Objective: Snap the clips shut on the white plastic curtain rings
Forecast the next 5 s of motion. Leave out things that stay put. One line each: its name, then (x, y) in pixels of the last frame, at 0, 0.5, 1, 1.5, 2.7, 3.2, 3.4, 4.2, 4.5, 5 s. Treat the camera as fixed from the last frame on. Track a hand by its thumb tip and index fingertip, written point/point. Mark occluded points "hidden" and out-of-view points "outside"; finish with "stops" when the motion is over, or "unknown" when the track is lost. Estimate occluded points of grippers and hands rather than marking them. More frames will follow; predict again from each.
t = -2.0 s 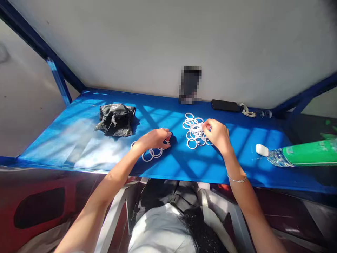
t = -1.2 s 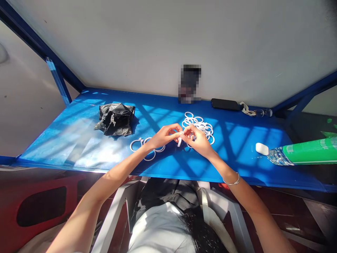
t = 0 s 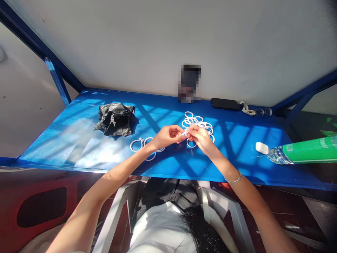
white plastic curtain ring: hidden hidden (159, 145) (170, 137) (174, 130) (179, 136) (180, 131) (181, 133) (181, 133) (198, 122)
white plastic curtain ring: (150, 155) (150, 155) (150, 155) hidden (176, 149) (174, 153) stops
left hand: (189, 137)/(185, 135) (188, 140)/(184, 135) (161, 143)/(160, 139) (172, 133)/(174, 132) (179, 126)/(177, 123) (182, 134)/(184, 131) (184, 134)/(183, 127) (186, 136)/(184, 134) (186, 135)/(184, 135) (180, 146)/(177, 139)
right hand: (188, 127)/(190, 134) (185, 129)/(188, 133) (205, 121)/(203, 123) (198, 123)/(197, 125) (177, 143)/(175, 144) (180, 133)/(182, 136) (185, 129)/(183, 130) (188, 129)/(185, 131) (188, 128)/(185, 131) (200, 121)/(198, 123)

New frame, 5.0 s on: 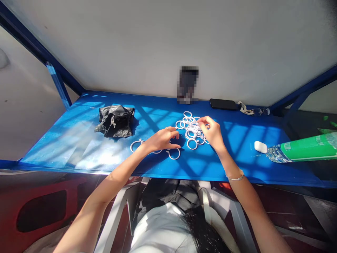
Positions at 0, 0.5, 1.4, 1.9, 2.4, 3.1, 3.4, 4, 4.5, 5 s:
white plastic curtain ring: (174, 153) (179, 142) (179, 129) (179, 132) (181, 133) (180, 134) (196, 121) hidden hidden hidden
white plastic curtain ring: (162, 144) (162, 144) (162, 144) (162, 144) (162, 144) (162, 144) (162, 144) (169, 138) (179, 133) (179, 129)
left hand: (179, 147)/(177, 140) (178, 138)/(177, 139) (184, 132)/(178, 129) (186, 133)/(184, 133) (189, 137)/(182, 135) (188, 137)/(184, 133) (175, 142)/(170, 132) (176, 142)/(173, 135) (182, 137)/(183, 131) (183, 130)/(183, 127)
right hand: (199, 121)/(197, 123) (206, 122)/(202, 123) (182, 133)/(182, 133) (183, 132)/(179, 132) (187, 129)/(185, 131) (185, 129)/(185, 131) (199, 122)/(198, 124) (205, 121)/(202, 121) (185, 129)/(185, 139) (187, 130)/(186, 133)

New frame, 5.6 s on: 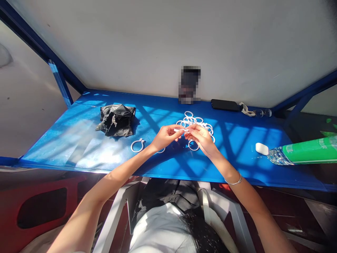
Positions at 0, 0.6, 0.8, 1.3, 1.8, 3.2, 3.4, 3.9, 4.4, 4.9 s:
white plastic curtain ring: (181, 131) (180, 131) (180, 131) (198, 122) hidden hidden hidden hidden hidden hidden
white plastic curtain ring: (161, 149) (161, 149) (161, 149) (161, 149) (166, 142) (184, 131) (184, 134) (185, 135) (184, 133) (198, 123)
left hand: (187, 132)/(185, 131) (188, 133)/(185, 133) (188, 131)/(185, 134) (169, 142)/(159, 137) (175, 136)/(169, 138) (187, 136)/(187, 136) (187, 138)/(188, 137) (188, 139)/(188, 137) (187, 138)/(187, 138) (158, 135)/(150, 129)
right hand: (188, 128)/(187, 130) (188, 130)/(189, 132) (188, 130)/(189, 133) (201, 120)/(201, 123) (205, 120)/(204, 123) (189, 129)/(185, 129) (189, 131)/(187, 126) (189, 131)/(190, 127) (189, 130)/(189, 127) (203, 121)/(199, 120)

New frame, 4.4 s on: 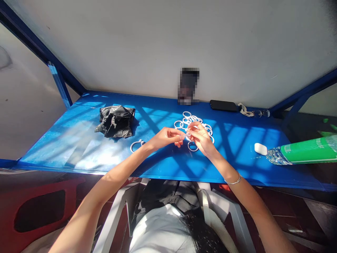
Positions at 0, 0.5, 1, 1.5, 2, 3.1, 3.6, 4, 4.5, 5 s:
white plastic curtain ring: (183, 134) (198, 124) hidden hidden hidden hidden hidden hidden hidden hidden
white plastic curtain ring: (136, 147) (136, 147) (135, 148) (136, 148) (172, 139) (182, 137) (185, 132) (186, 131) stops
left hand: (187, 139)/(186, 139) (158, 136)/(150, 130) (146, 142)/(142, 143) (145, 146)/(144, 141) (177, 134)/(173, 133) (188, 127)/(183, 133) (189, 139)/(189, 131) (189, 135)/(188, 134) stops
right hand: (188, 130)/(188, 128) (202, 121)/(199, 121) (205, 123)/(201, 123) (205, 122)/(201, 123) (190, 130)/(187, 130) (185, 134)/(186, 135) (189, 128)/(190, 133) stops

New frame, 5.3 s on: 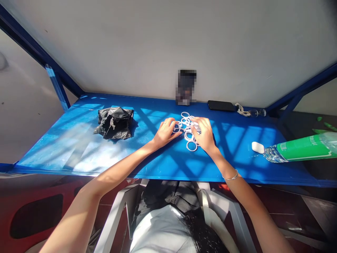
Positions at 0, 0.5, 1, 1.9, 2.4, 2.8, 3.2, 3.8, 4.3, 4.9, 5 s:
pile of white curtain rings: (191, 131) (194, 131) (219, 138) (223, 137) stops
white plastic curtain ring: hidden hidden hidden (182, 133) (185, 135) (176, 124) (162, 123) (159, 123) stops
white plastic curtain ring: hidden hidden hidden hidden hidden hidden hidden (188, 134) (200, 130) stops
left hand: (181, 132)/(179, 125) (182, 134)/(181, 124) (204, 138)/(205, 130) (184, 130)/(183, 133) (186, 134)/(176, 139) (176, 126)/(173, 132) (161, 123)/(159, 126) (184, 138)/(189, 135) (182, 140)/(188, 136) (188, 139)/(180, 147) (188, 138)/(179, 147)
right hand: (191, 125)/(188, 122) (182, 128)/(181, 121) (209, 133)/(207, 128) (184, 129)/(185, 135) (185, 134)/(192, 143) (199, 131)/(195, 130) (206, 135)/(204, 136) (189, 138)/(189, 140) (200, 133)/(199, 135) (185, 140)/(185, 142) (185, 140)/(186, 142)

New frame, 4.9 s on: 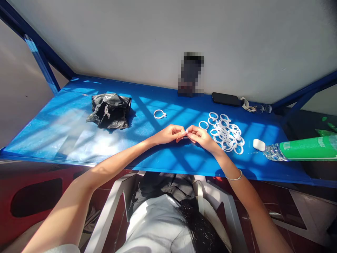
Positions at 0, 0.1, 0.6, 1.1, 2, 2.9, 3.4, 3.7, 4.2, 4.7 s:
white plastic curtain ring: (203, 126) (203, 126) (203, 126) (197, 127) (187, 129) (187, 135) (160, 110) (159, 112) (155, 112) (155, 112)
white plastic curtain ring: (185, 134) (186, 135) (186, 134) (180, 127) (152, 114) stops
white plastic curtain ring: hidden hidden hidden hidden hidden hidden hidden (212, 119) (188, 127) (188, 135)
left hand: (190, 133)/(180, 140) (189, 132)/(179, 141) (190, 131)/(173, 136) (181, 124)/(173, 131) (180, 125)/(182, 122) (190, 134)/(173, 137) (161, 111)/(160, 115) (161, 113)/(158, 117) (183, 128)/(186, 123) (191, 134)/(188, 143)
right hand: (186, 134)/(186, 135) (186, 134)/(186, 136) (186, 136)/(189, 138) (194, 131)/(188, 126) (189, 131)/(189, 133) (192, 133)/(197, 141) (216, 118)/(211, 115) (213, 119)/(212, 122) (192, 128)/(191, 128) (187, 133)/(189, 137)

